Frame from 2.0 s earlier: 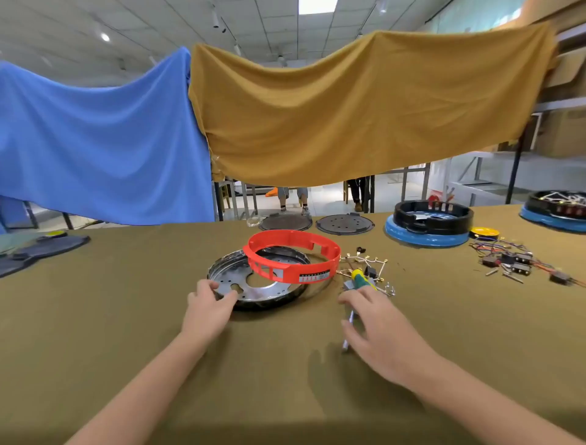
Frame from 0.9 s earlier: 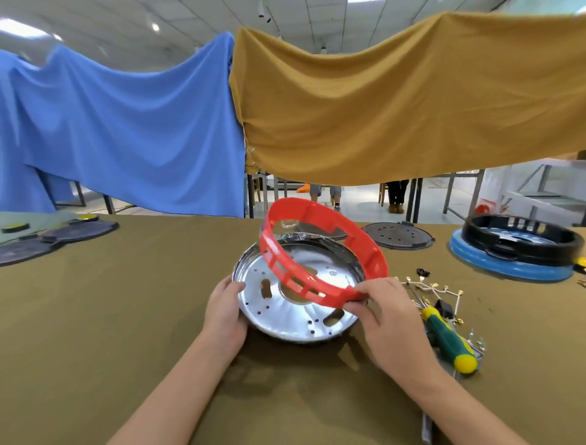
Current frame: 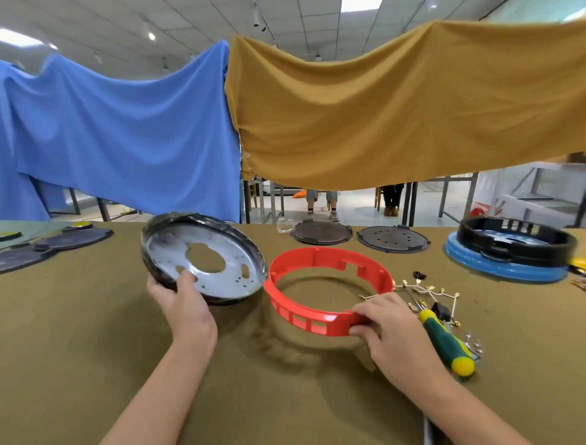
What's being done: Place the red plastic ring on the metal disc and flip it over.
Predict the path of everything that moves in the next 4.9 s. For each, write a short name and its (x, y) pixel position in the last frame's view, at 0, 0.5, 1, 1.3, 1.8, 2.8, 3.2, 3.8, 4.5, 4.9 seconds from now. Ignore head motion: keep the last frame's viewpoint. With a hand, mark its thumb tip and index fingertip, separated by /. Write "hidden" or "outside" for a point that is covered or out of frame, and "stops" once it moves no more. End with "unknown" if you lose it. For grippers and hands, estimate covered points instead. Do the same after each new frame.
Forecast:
red plastic ring: (330, 290) (336, 296) (334, 295) (336, 295) (373, 269) (348, 277) (333, 274) (330, 242) (310, 266) (317, 249)
metal disc with black rim: (204, 258) (202, 238) (202, 218) (239, 234) (239, 283) (288, 301) (309, 328) stops
left hand: (192, 277)/(163, 265) (182, 273)/(153, 258) (169, 258)/(153, 235) (198, 287)/(208, 237) (232, 311)/(250, 286) (259, 302)/(247, 280) (259, 292)/(251, 256) (264, 271)/(250, 243) (240, 262)/(253, 255) (238, 257)/(243, 263)
right hand: (352, 331)/(347, 320) (351, 332)/(345, 311) (342, 321)/(342, 296) (347, 323)/(340, 308) (391, 323)/(379, 300) (367, 310)/(363, 293) (365, 312)/(353, 296) (382, 279)/(364, 261) (375, 282)/(374, 261) (391, 276)/(382, 256)

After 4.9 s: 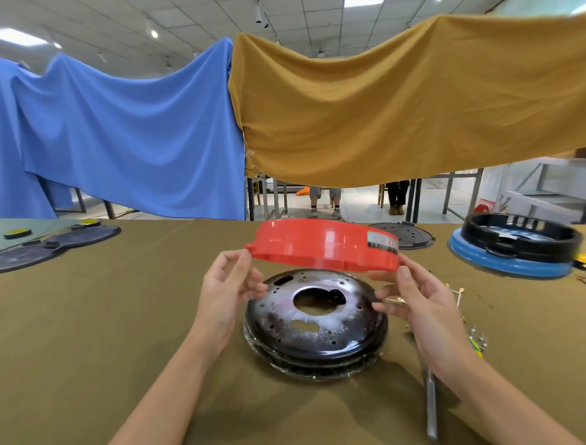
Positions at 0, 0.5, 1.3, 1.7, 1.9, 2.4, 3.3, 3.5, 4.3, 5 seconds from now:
red plastic ring: (324, 245) (321, 258) (319, 275) (323, 289) (320, 292) (317, 301) (318, 302) (318, 302) (318, 302) (319, 292)
metal disc with black rim: (316, 321) (316, 321) (316, 321) (316, 321) (316, 321) (316, 321) (316, 321) (316, 321) (316, 321) (320, 308)
left hand: (246, 253)/(252, 259) (243, 258)/(257, 256) (242, 276)/(255, 273) (249, 282)/(246, 291) (249, 288)/(246, 295) (246, 295)/(247, 296) (249, 298)/(246, 297) (247, 296)/(247, 297) (255, 276)/(269, 279) (258, 271)/(274, 271)
right hand: (397, 272)/(387, 251) (395, 274)/(390, 244) (390, 284)/(387, 252) (392, 286)/(369, 286) (390, 291)/(372, 281) (388, 298)/(370, 292) (389, 301)/(372, 294) (389, 300)/(371, 296) (392, 300)/(372, 295) (383, 278)/(389, 313)

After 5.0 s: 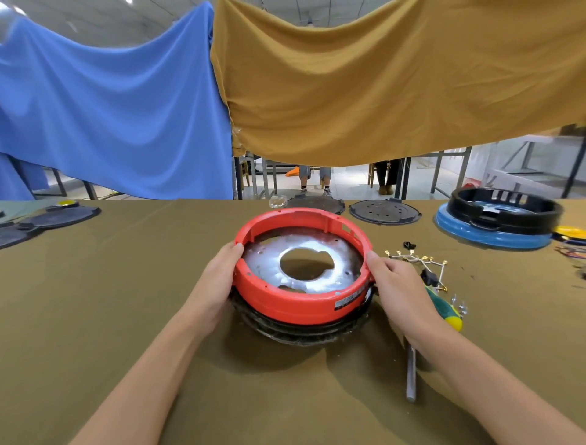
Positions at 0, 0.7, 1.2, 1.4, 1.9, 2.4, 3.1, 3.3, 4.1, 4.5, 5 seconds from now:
red plastic ring: (303, 266) (298, 232) (300, 250) (315, 282) (303, 297) (300, 299) (273, 300) stops
metal disc with black rim: (304, 281) (294, 230) (298, 224) (305, 250) (300, 258) (302, 260) (306, 231) (306, 227) stops
left hand: (241, 247)/(258, 246) (244, 254)/(235, 215) (261, 275)/(274, 229) (271, 290)/(301, 259) (283, 322)/(295, 277) (251, 272)/(255, 250) (251, 275)/(235, 220) stops
right hand: (368, 250)/(372, 284) (371, 247)/(372, 219) (382, 235)/(374, 231) (374, 239)/(379, 224) (337, 276)/(338, 281) (341, 276)/(342, 285) (351, 278)/(362, 230) (355, 274)/(366, 225) (354, 269)/(365, 221) stops

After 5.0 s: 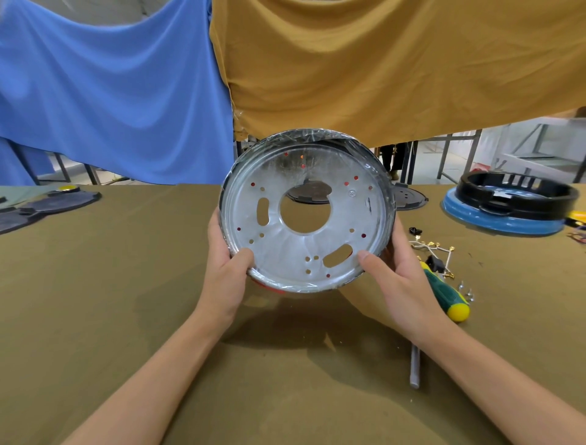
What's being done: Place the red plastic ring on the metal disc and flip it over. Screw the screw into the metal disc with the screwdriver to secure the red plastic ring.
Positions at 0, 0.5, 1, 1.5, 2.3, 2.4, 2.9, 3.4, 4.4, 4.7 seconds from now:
red plastic ring: (273, 289) (301, 285) (304, 286) stops
metal disc with black rim: (307, 210) (305, 234) (305, 246) (304, 247) (302, 247) (302, 247) (302, 247) (302, 247) (306, 246) (307, 246)
green and yellow screwdriver: (440, 289) (440, 289) (440, 289) (440, 289) (438, 274) (438, 256) (493, 267) (480, 233) (347, 222) (348, 223)
left hand: (250, 259)/(234, 202) (253, 268)/(249, 224) (255, 267)/(255, 240) (253, 267)/(254, 239) (252, 239)/(231, 227) (253, 237)/(230, 225) (257, 241)/(232, 213) (260, 243)/(240, 214) (298, 300)/(295, 295) (252, 234)/(226, 221)
right hand: (359, 253)/(375, 203) (355, 259)/(350, 228) (353, 256)/(355, 243) (352, 250)/(348, 239) (417, 262)/(425, 255) (422, 243)/(422, 242) (468, 298)/(477, 284) (443, 260)/(449, 248) (339, 258)/(341, 248) (335, 258)/(336, 245)

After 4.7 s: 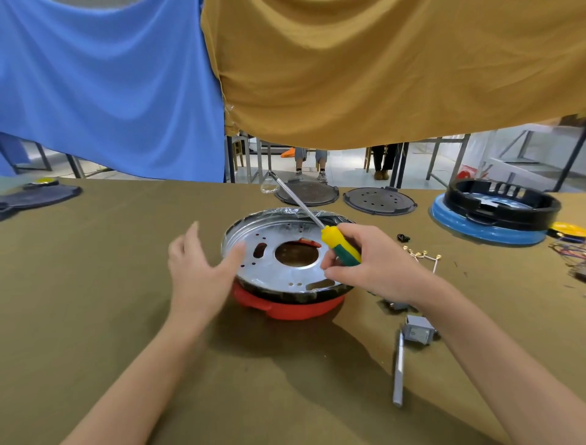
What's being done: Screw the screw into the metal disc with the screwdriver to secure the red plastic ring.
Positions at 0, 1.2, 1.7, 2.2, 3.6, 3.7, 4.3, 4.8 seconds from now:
metal disc with black rim: (294, 254) (312, 207) (299, 209) (292, 219) (292, 249) (292, 249) (296, 248) (293, 254)
green and yellow screwdriver: (336, 240) (326, 240) (312, 234) (313, 237) (326, 279) (325, 281) (320, 296) (328, 278)
left hand: (238, 242)/(211, 226) (249, 243)/(237, 205) (240, 241)/(226, 206) (232, 240)/(223, 221) (230, 248)/(236, 255) (230, 249)/(236, 255) (248, 267)/(236, 247) (245, 270)/(238, 246)
right hand: (322, 269)/(324, 256) (329, 278)/(331, 254) (318, 267)/(321, 247) (306, 260)/(324, 255) (322, 288)/(325, 277) (323, 290)/(325, 278) (331, 289)/(332, 289) (310, 297)/(334, 288)

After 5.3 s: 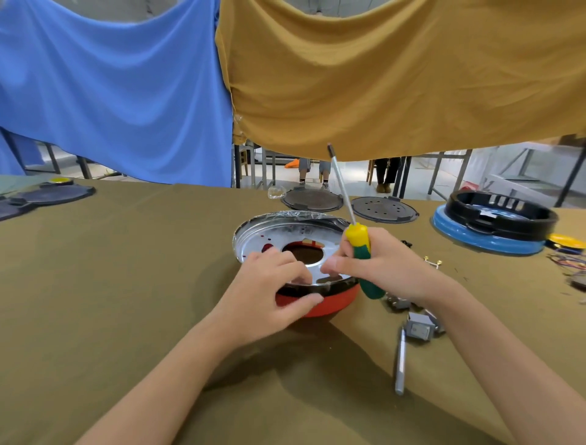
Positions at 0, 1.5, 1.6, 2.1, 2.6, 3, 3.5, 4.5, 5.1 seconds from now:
metal disc with black rim: (300, 252) (313, 250) stops
green and yellow screwdriver: (359, 241) (388, 221) (374, 222) (379, 183) (365, 193) (362, 195) (372, 199) stops
left hand: (317, 292)/(305, 288) (333, 290)/(331, 283) (334, 286)/(336, 281) (330, 287)/(322, 295) (327, 288)/(314, 295) (327, 288)/(315, 293) (329, 286)/(320, 297) (334, 285)/(340, 289) (333, 289)/(333, 299)
right hand: (325, 259)/(357, 266) (378, 232)/(387, 233) (377, 227)/(379, 219) (381, 139)/(385, 125) (359, 154)/(359, 136) (355, 163)/(355, 140) (357, 166)/(367, 158) (348, 154)/(362, 163) (356, 156)/(356, 155)

